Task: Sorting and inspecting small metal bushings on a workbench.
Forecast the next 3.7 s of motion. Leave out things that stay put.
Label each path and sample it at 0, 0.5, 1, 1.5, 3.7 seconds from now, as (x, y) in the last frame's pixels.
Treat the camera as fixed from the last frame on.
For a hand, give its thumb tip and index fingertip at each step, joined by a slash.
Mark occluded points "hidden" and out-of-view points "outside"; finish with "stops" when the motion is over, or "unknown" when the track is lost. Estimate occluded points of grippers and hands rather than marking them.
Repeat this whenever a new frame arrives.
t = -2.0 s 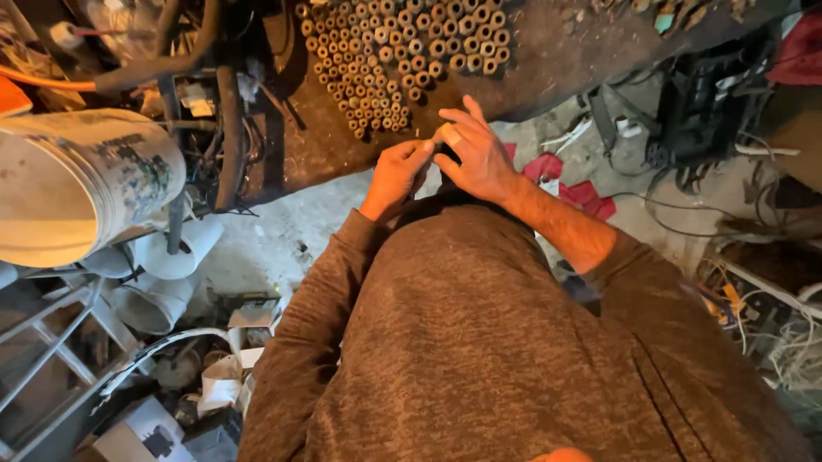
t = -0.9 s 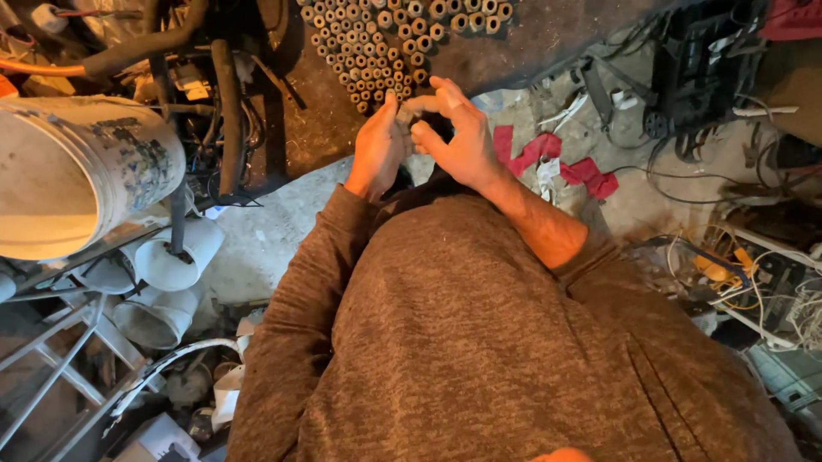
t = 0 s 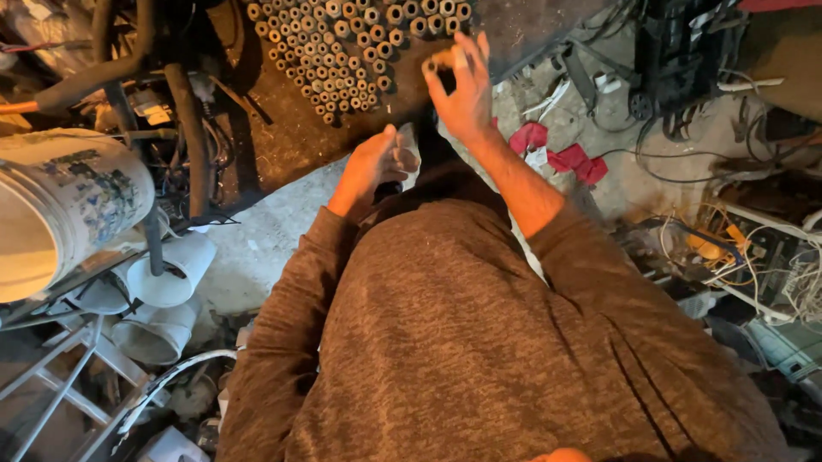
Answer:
left hand: (387, 128)/(404, 145) (400, 138)/(410, 149) (450, 98)/(457, 111) (465, 106)/(464, 65) (410, 104)/(391, 86)
right hand: (428, 71)/(444, 49) (438, 47)/(453, 29) outside (488, 69)/(501, 38) outside

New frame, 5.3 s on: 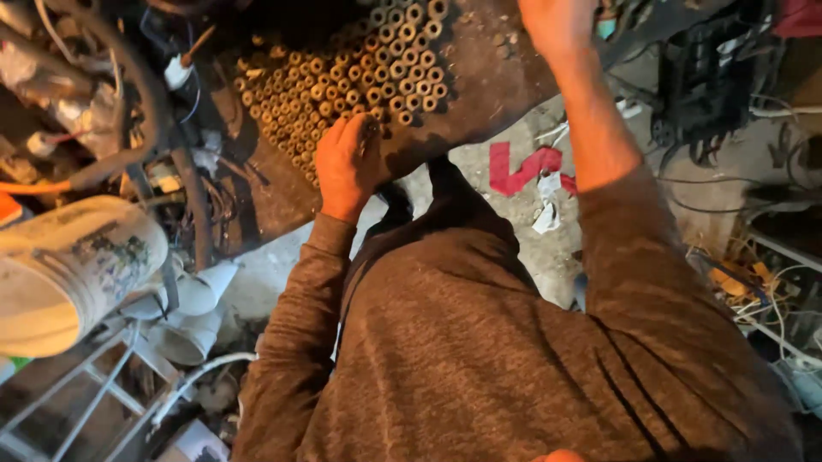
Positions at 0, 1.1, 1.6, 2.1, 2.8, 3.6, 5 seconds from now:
small metal bushing: hidden (315, 219) (309, 226) (307, 189) (365, 173) (373, 145) hidden
left hand: (381, 131)/(375, 116) (323, 224)/(309, 214) (317, 230)/(304, 223) (319, 195)/(303, 183) (368, 185)/(353, 167) (369, 234)/(358, 237) (465, 98)/(465, 72)

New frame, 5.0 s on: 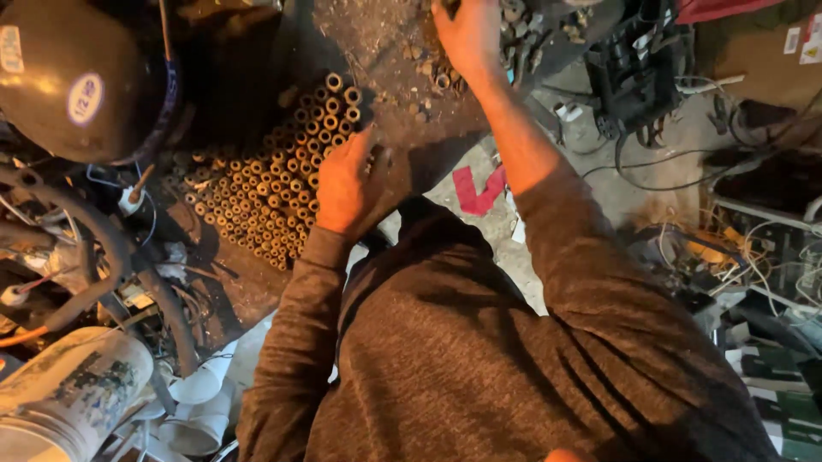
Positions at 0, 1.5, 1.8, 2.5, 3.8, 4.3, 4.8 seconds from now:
small metal bushing: hidden hidden hidden (374, 161) (277, 282) hidden hidden
left hand: (386, 153)/(378, 132) (276, 142)/(259, 131) (281, 135)/(261, 119) (375, 181)/(362, 158) (286, 296)/(278, 299) (302, 271)/(295, 288) (311, 265)/(303, 277)

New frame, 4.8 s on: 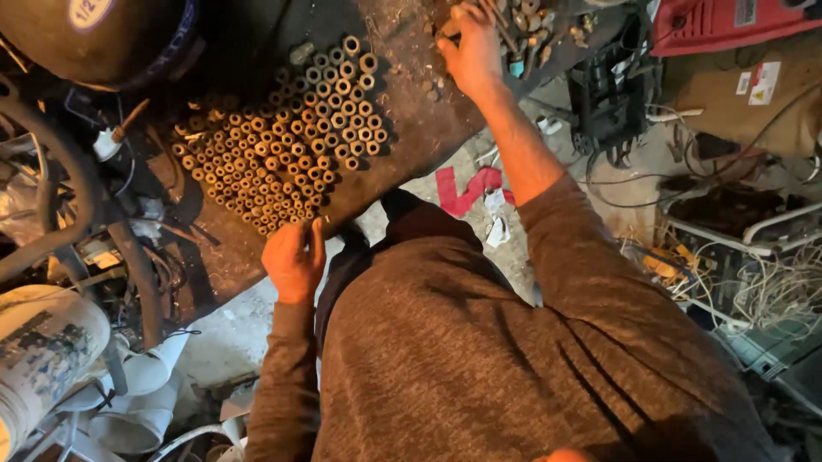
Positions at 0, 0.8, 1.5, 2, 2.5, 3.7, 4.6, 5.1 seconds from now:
small metal bushing: hidden hidden hidden hidden outside (324, 204) (328, 212) (328, 212)
left hand: (319, 221)/(310, 232) (414, 103)/(394, 59) (390, 110)/(385, 89) (396, 104)/(387, 77) (392, 104)/(388, 84) (285, 271)/(275, 266) (301, 222)/(292, 216) (330, 240)/(315, 234)
right hand: (441, 39)/(449, 25) (424, 66)/(429, 52) outside outside outside (333, 205)/(340, 181) (381, 202)/(383, 182) unknown

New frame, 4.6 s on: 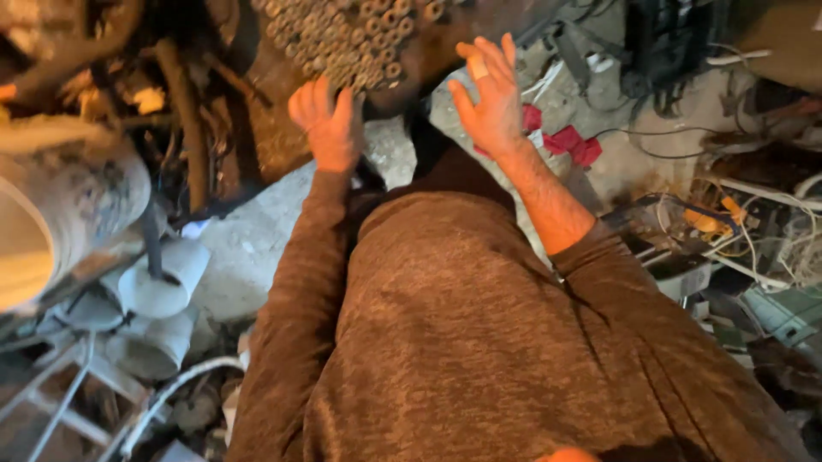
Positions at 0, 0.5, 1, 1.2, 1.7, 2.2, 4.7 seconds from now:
left hand: (355, 101)/(348, 89) (392, 116)/(380, 101) (473, 14)/outside outside outside outside outside

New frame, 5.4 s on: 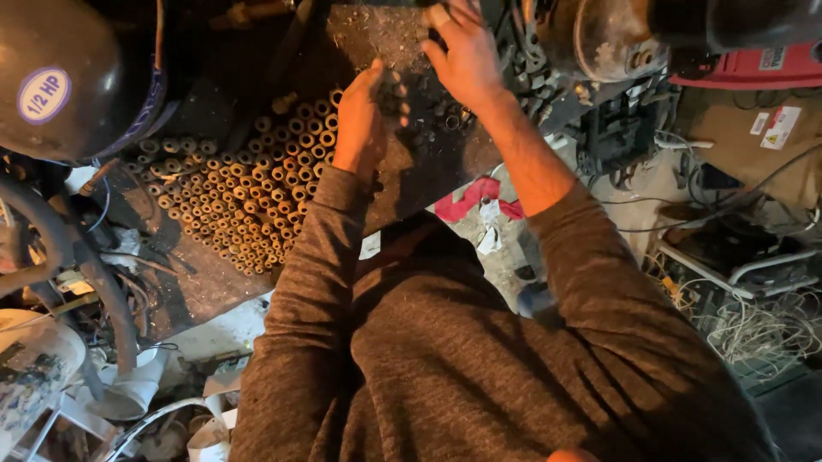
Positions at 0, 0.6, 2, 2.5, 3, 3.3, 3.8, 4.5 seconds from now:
handful of metal bushings: (388, 99) (407, 99) (379, 91) (384, 85) (385, 101) (380, 127) (336, 296) (313, 296)
left hand: (375, 62)/(393, 79) (390, 50)/(411, 69) (366, 55)/(384, 67) (367, 44)/(394, 53) (373, 60)/(388, 75) (369, 92)/(387, 97) (332, 274)/(347, 274) (305, 276)/(311, 276)
right hand: (429, 41)/(437, 21) (418, 75)/(435, 13) outside (403, 23)/(403, 11) outside (421, 66)/(433, 30) (348, 277)/(345, 266) (333, 267)/(332, 261)

